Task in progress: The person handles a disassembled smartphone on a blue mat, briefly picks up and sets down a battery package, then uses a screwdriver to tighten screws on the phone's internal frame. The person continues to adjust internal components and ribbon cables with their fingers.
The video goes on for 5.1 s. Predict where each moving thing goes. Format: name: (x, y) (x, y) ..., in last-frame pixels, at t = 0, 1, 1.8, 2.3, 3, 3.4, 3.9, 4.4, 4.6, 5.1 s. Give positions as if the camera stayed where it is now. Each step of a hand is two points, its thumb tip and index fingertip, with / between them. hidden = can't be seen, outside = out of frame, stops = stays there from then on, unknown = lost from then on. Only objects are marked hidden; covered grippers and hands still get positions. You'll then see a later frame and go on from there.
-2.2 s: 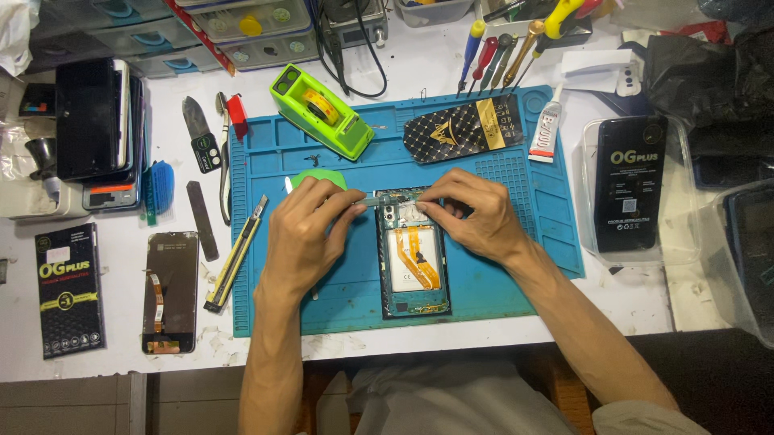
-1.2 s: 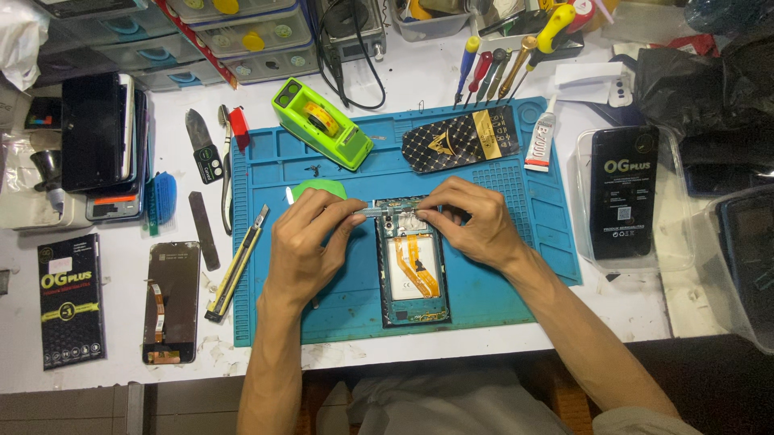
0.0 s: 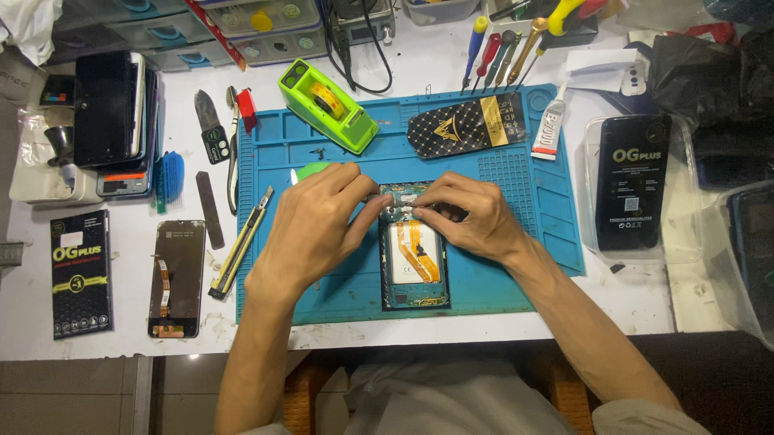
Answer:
left hand: (383, 197)/(373, 202) (390, 210)/(381, 203) (393, 210)/(392, 199) (401, 212)/(392, 204) (408, 215)/(404, 195) (404, 235)/(397, 206) (401, 227)/(403, 195) (400, 233)/(404, 209) (382, 212)/(400, 197) (378, 194)/(379, 195)
right hand: (418, 208)/(413, 205) (423, 206)/(418, 189) (425, 207)/(423, 193) (424, 207)/(422, 193) (430, 207)/(426, 198) (429, 207)/(424, 196) (428, 207)/(429, 198) (428, 209)/(425, 196) (426, 206)/(421, 197) (423, 206)/(417, 205)

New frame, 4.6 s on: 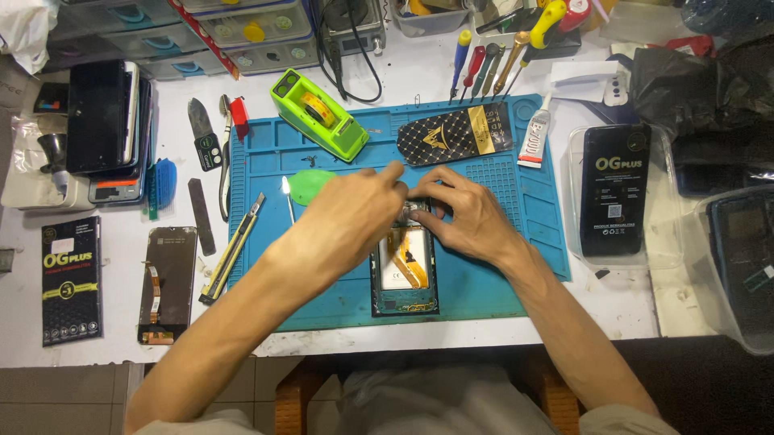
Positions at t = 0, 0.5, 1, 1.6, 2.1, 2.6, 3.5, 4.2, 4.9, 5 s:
silver-blue precision screwdriver: hidden (365, 199) (357, 200) (362, 201) hidden hidden (376, 220) (377, 219) hidden hidden
left hand: (371, 217)/(388, 202) (367, 199)/(368, 201) (362, 199)/(361, 203) (366, 202)/(366, 204) (347, 216)/(343, 224) (355, 216)/(351, 222) (369, 220)/(364, 226) (369, 218)/(366, 224) (394, 217)/(388, 223) (401, 217)/(393, 223)
right hand: (414, 212)/(409, 202) (411, 211)/(405, 210) (409, 207)/(403, 206) (410, 206)/(401, 200) (402, 222)/(398, 204) (403, 222)/(396, 205) (401, 229)/(395, 226) (404, 223)/(398, 225) (434, 204)/(426, 197) (435, 205)/(427, 196)

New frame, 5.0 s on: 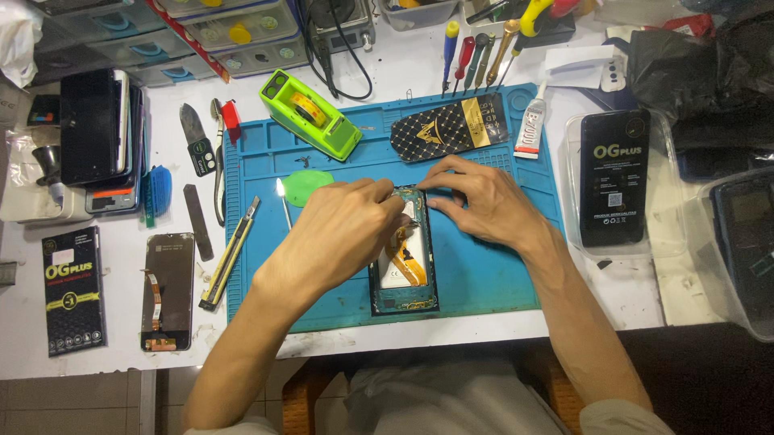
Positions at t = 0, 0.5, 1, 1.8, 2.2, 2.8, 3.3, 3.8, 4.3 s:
left hand: (396, 215)/(389, 221) (397, 211)/(395, 216) (400, 214)/(403, 212) (403, 215)/(406, 211) (403, 216)/(407, 211) (409, 234)/(423, 211) (410, 226)/(425, 206) (418, 216)/(407, 202) (426, 217)/(427, 199)
right hand: (431, 201)/(423, 192) (431, 202)/(425, 192) (432, 204)/(424, 191) (432, 204)/(424, 192) (432, 204)/(424, 192) (433, 202)/(425, 194) (438, 204)/(432, 194) (446, 206)/(431, 193) (450, 202)/(440, 200)

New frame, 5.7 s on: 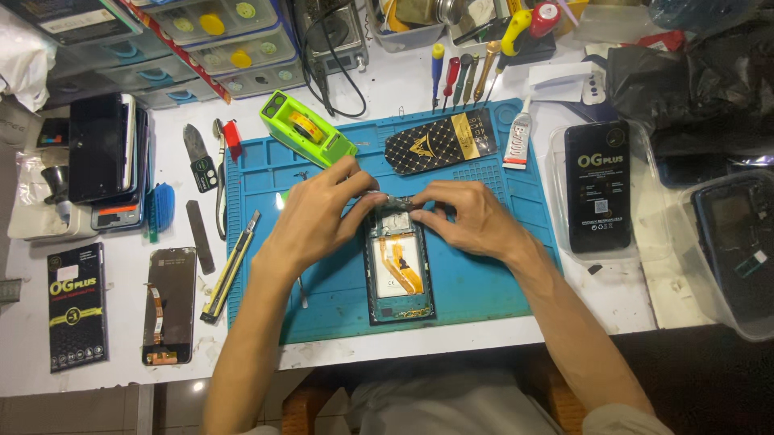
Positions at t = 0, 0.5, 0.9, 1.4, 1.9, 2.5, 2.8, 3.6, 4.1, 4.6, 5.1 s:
left hand: (378, 194)/(373, 194) (368, 198)/(364, 204) (367, 198)/(363, 205) (365, 195)/(362, 203) (368, 199)/(364, 205) (369, 203)/(365, 206) (372, 205)/(361, 216) (371, 203)/(364, 211) (384, 204)/(376, 212) (383, 193)/(375, 202) (380, 194)/(372, 202)
right hand: (418, 212)/(407, 207) (409, 199)/(399, 199) (406, 198)/(399, 201) (408, 202)/(401, 197) (409, 203)/(404, 201) (410, 202)/(405, 204) (410, 205)/(404, 207) (406, 212)/(401, 202) (410, 234)/(412, 197) (411, 229)/(412, 198) (414, 207)/(412, 201)

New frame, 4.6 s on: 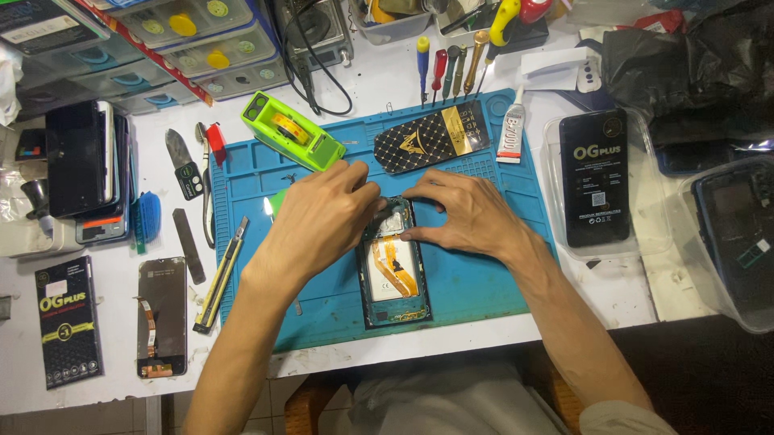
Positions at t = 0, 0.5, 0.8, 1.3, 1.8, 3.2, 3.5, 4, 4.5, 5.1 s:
silver-blue precision screwdriver: hidden (374, 203) (369, 201) (370, 196) (382, 201) (379, 206) (384, 216) (384, 218) (371, 212) (355, 214)
left hand: (372, 197)/(365, 207) (370, 199)/(362, 207) (365, 201)/(360, 206) (383, 221)/(372, 216) (395, 228)/(391, 217) (388, 217)/(390, 207) (388, 224)/(391, 208) (392, 225)/(388, 214) (380, 206)/(387, 197) (359, 209)/(351, 222)
right hand: (404, 233)/(404, 200) (406, 209)/(403, 204) (405, 204)/(398, 200) (393, 216)/(386, 212) (395, 214)/(396, 212) (398, 212)/(395, 206) (396, 214)/(395, 210) (396, 213)/(384, 212) (394, 211)/(389, 210) (412, 201)/(405, 206)

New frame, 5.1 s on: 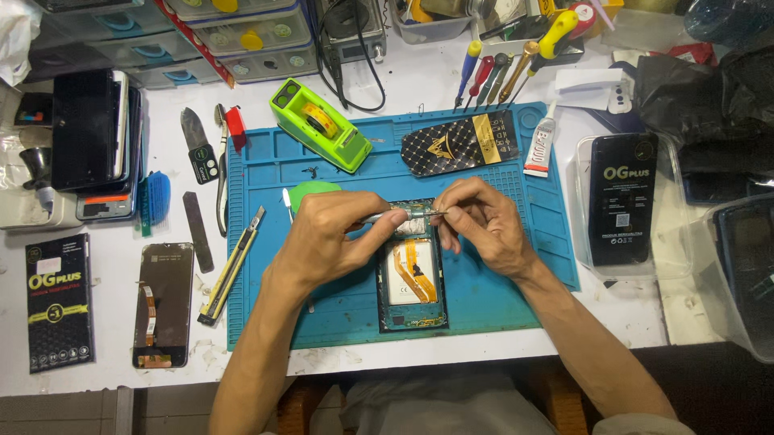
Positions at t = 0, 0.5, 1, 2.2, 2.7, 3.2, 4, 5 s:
left hand: (401, 211)/(389, 223) (396, 212)/(385, 222) (395, 221)/(379, 230) (361, 232)/(347, 245) (366, 230)/(353, 241) (365, 230)/(356, 237) (379, 243)/(387, 218) (376, 238)/(369, 228)
right hand: (449, 207)/(441, 212) (445, 209)/(436, 211) (431, 207)/(424, 208) (405, 248)/(400, 229) (407, 249)/(403, 229) (408, 248)/(402, 229) (406, 254)/(405, 234) (407, 255)/(405, 235)

